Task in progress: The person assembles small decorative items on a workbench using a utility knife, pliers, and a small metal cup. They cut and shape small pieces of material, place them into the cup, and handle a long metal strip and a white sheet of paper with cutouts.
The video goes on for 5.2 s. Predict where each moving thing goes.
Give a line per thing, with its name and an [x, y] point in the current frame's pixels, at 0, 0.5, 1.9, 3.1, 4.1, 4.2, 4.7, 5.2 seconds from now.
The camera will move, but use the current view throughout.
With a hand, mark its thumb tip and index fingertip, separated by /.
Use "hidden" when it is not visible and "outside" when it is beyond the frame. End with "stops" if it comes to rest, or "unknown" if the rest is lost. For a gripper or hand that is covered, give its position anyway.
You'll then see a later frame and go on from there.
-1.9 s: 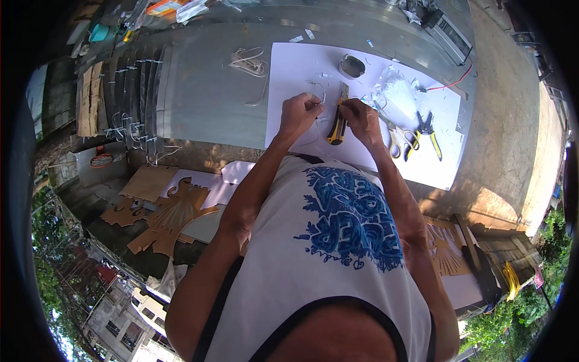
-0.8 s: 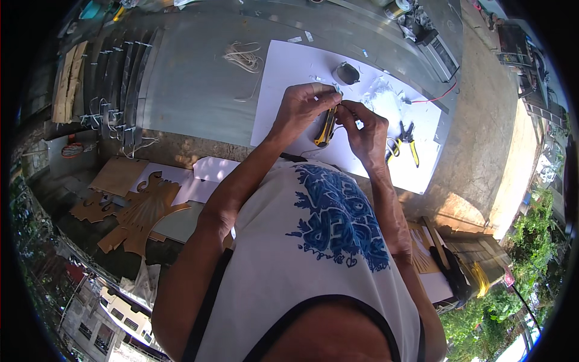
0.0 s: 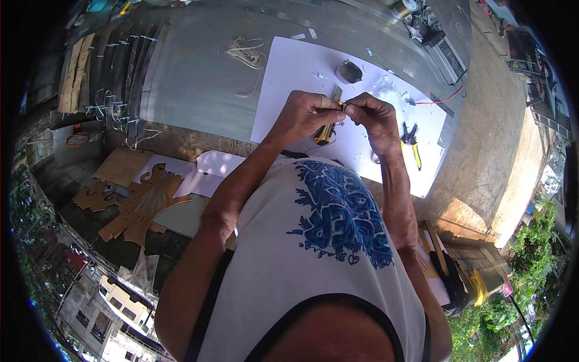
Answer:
small round metal cup: [349, 71] [349, 71] [333, 69] [275, 77] [280, 71] [283, 79] [286, 98] [280, 96]
small white LED module with thin wire: [343, 107] hidden [364, 126] [360, 125] [328, 124] [328, 125] [316, 113] [291, 104]
left hand: [340, 116]/[341, 111] [335, 103]/[334, 99] [325, 67]/[318, 68] [266, 77]/[280, 55] [288, 72]/[288, 61] [289, 78]/[286, 77] [283, 106]/[275, 99] [277, 110]/[283, 94]
right hand: [347, 109]/[346, 108] [360, 122]/[354, 115] [370, 128]/[364, 129] [368, 125]/[364, 124] [338, 130]/[333, 129] [339, 130]/[333, 130] [328, 121]/[323, 122] [303, 109]/[304, 108]

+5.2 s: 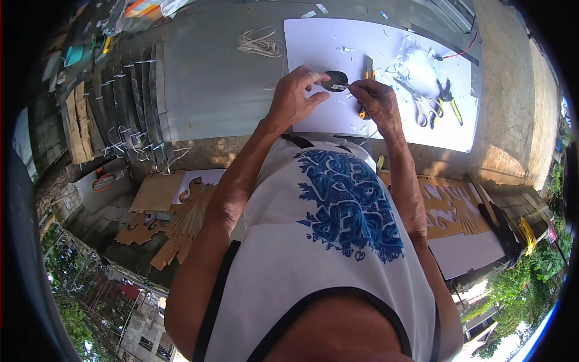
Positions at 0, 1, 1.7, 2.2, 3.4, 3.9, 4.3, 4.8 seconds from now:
small round metal cup: [335, 81] [340, 83] [345, 80] [351, 79] [359, 85] stops
small white LED module with thin wire: [339, 87] [342, 84] [350, 86] [352, 81] [355, 89] stops
left hand: [327, 96]/[328, 78] [335, 90]/[332, 86] [343, 92]/[341, 90] [345, 92]/[344, 80] [357, 115]/[356, 99] [354, 115]/[357, 107] stops
right hand: [354, 90]/[352, 89] [361, 86]/[358, 76] [366, 81]/[361, 74] [363, 80]/[361, 78] [364, 88]/[362, 85] [361, 91]/[364, 90] stops

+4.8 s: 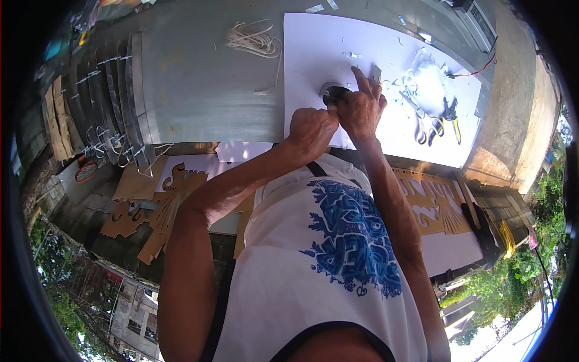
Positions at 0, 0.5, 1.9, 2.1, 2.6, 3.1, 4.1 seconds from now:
small white LED module with thin wire: [328, 97] [328, 97] [327, 103] [327, 102] [346, 106] hidden hidden
left hand: [321, 126]/[326, 117] [326, 124]/[325, 119] [321, 129]/[323, 124] [320, 127]/[325, 118] [326, 118]/[329, 112] [327, 104]/[323, 106] [327, 97]/[326, 93]
right hand: [337, 101]/[339, 99] [332, 105]/[336, 99] [336, 107]/[334, 102] [341, 108]/[338, 102] [363, 127]/[365, 115] [348, 115]/[348, 112] [344, 83]/[347, 81]

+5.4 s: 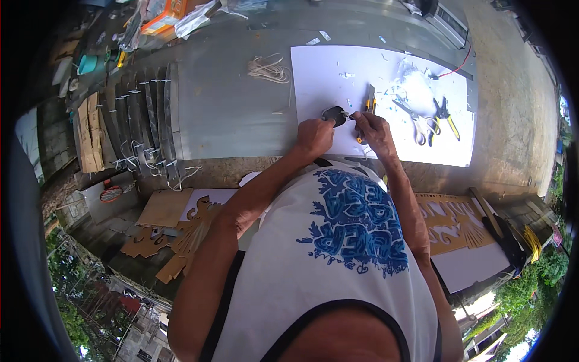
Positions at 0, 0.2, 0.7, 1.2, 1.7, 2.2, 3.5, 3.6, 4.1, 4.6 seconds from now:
left hand: [333, 131]/[329, 127] [330, 135]/[330, 130] [328, 127]/[326, 129] [310, 129]/[308, 123] [224, 84]/[220, 74] [229, 87]/[220, 76] [231, 93]/[224, 83] [231, 93]/[224, 82] [229, 91]/[221, 81] [210, 78]/[201, 70]
right hand: [356, 111]/[356, 120] [356, 116]/[355, 120] [344, 110]/[343, 110] [356, 103]/[355, 97] outside unknown

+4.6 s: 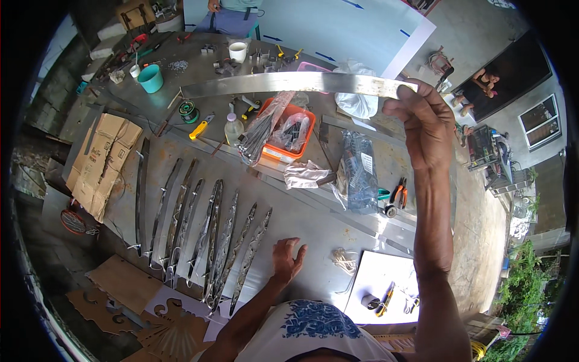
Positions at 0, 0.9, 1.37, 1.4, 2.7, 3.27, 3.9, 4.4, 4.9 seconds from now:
long shiny metal strip: [297, 81] [276, 165] [275, 168] [276, 168] [278, 173] [278, 174] [275, 173] [280, 171] [249, 137]
left hand: [305, 248]/[298, 235] [295, 177]/[296, 175] [309, 188]/[305, 186] [309, 188]/[305, 186] [309, 189]/[306, 187] [304, 187]/[302, 190] [307, 191]/[304, 187] [300, 182]/[300, 179] [244, 133]/[246, 134]
right hand: [411, 95]/[406, 84] [361, 205]/[359, 196] [361, 210]/[359, 204] [362, 210]/[359, 204] [358, 214]/[356, 208] [357, 216]/[355, 208] [354, 214]/[352, 207] [350, 212]/[349, 207] [359, 217]/[357, 206]

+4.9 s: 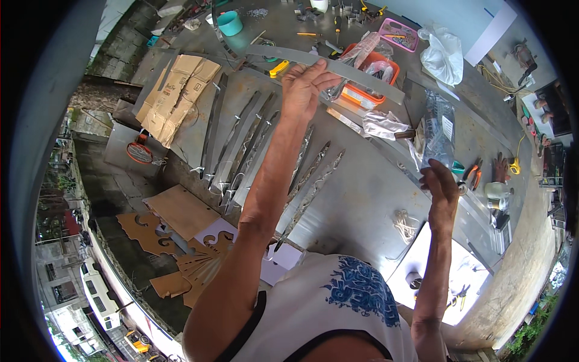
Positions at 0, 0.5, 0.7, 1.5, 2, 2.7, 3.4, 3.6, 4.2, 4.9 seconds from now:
long shiny metal strip: [327, 66] [292, 32] [289, 25] [299, 37] [298, 41] hidden hidden hidden hidden hidden
left hand: [323, 62]/[325, 63] [292, 35]/[292, 32] [288, 28]/[286, 24] [300, 36]/[299, 36] [298, 40]/[297, 39] [290, 41]/[291, 43] [392, 277]/[395, 268] [399, 284]/[403, 274] [410, 291]/[413, 282] [411, 285]/[413, 279]
right hand: [430, 173]/[430, 163] [390, 237]/[382, 232] [383, 244]/[376, 241] [382, 253]/[377, 251] [382, 252]/[378, 250] [381, 280]/[377, 278] [419, 305]/[426, 299] [421, 295]/[427, 287] [426, 288]/[422, 282] [416, 288]/[415, 282]

